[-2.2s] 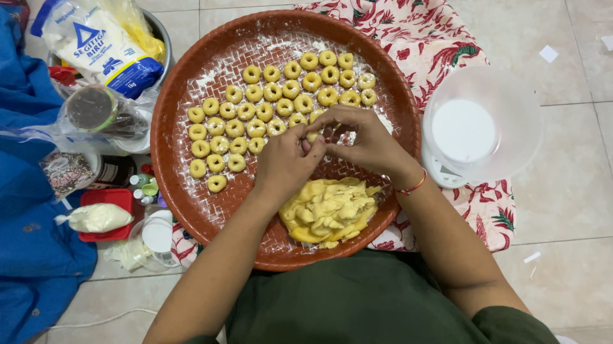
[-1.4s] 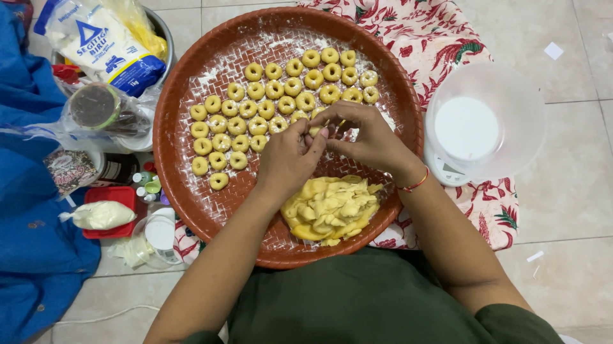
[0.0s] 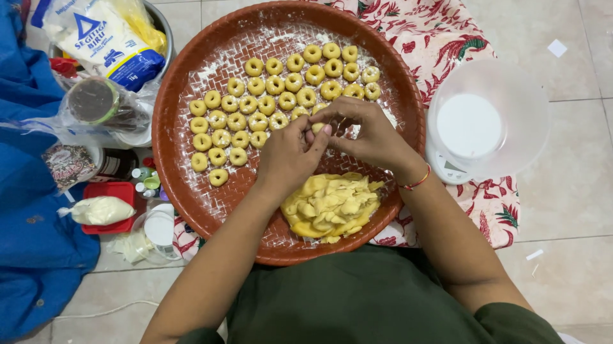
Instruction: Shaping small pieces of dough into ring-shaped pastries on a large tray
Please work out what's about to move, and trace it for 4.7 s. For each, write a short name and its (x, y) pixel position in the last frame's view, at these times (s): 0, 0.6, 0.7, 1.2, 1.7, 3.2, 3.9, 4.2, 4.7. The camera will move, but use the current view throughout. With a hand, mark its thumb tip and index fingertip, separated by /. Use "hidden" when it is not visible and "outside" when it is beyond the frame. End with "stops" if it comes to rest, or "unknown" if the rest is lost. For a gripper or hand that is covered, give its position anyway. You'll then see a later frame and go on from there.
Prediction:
left hand: (329, 131)/(314, 145) (328, 133)/(311, 147) (329, 133)/(312, 148) (325, 129)/(314, 145) (316, 123)/(322, 136) (323, 125)/(320, 127) (324, 125)/(321, 139) (320, 124)/(322, 141) (317, 120)/(319, 136)
right hand: (319, 140)/(313, 120) (319, 140)/(318, 124) (320, 139)/(319, 124) (322, 131)/(317, 123) (323, 132)/(324, 111) (328, 125)/(323, 110) (330, 120)/(327, 110) (329, 121)/(329, 113) (324, 136)/(328, 116)

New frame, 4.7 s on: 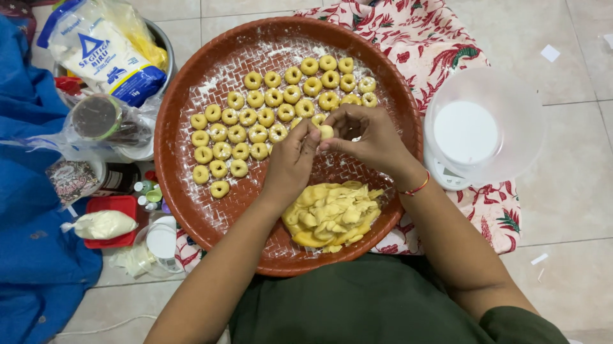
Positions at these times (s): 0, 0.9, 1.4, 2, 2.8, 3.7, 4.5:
left hand: (315, 130)/(317, 146) (319, 132)/(322, 134) (324, 140)/(318, 133) (317, 142)/(319, 143) (318, 140)/(318, 138) (322, 131)/(324, 135) (321, 133)/(328, 137)
right hand: (322, 145)/(326, 126) (325, 138)/(323, 120) (326, 137)/(326, 121) (322, 141)/(323, 120) (322, 138)/(320, 124) (329, 125)/(323, 117) (330, 120)/(330, 113)

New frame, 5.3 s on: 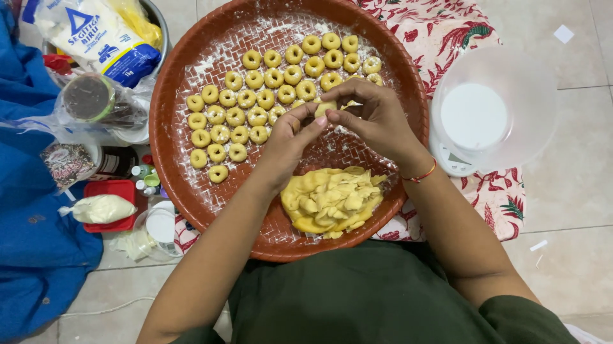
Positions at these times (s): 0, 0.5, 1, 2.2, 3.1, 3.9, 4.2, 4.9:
small yellow dough ring: (326, 109) (324, 118) (326, 115) (288, 96) (319, 119) (300, 129) stops
left hand: (326, 122)/(331, 119) (329, 122)/(327, 129) (309, 109)/(324, 124) (294, 101)/(287, 105) (315, 129)/(314, 120) (294, 129)/(295, 124) (300, 136)/(298, 123) (370, 215)/(358, 156)
right hand: (327, 113)/(324, 97) (327, 119)/(325, 109) (330, 109)/(323, 100) (335, 98)/(336, 68) (319, 123)/(317, 109) (334, 98)/(331, 81) (336, 97)/(333, 81) (355, 197)/(371, 173)

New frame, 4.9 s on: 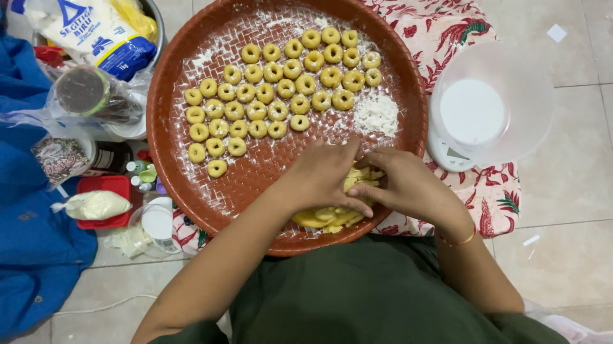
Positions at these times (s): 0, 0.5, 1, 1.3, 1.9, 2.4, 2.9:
ragged handful of yellow dough: hidden hidden (366, 182) (374, 181) (372, 180) (382, 183) (454, 205)
left hand: (367, 213)/(355, 154) (363, 200)/(357, 149) (362, 198)/(361, 144) (358, 198)/(365, 142) (359, 191)/(364, 132) (350, 194)/(378, 136) (371, 191)/(377, 134)
right hand: (351, 195)/(367, 171) (361, 189)/(366, 175) (364, 184)/(365, 182) (371, 183)/(370, 187) (357, 181)/(365, 175) (376, 175)/(387, 200) (448, 200)/(437, 194)

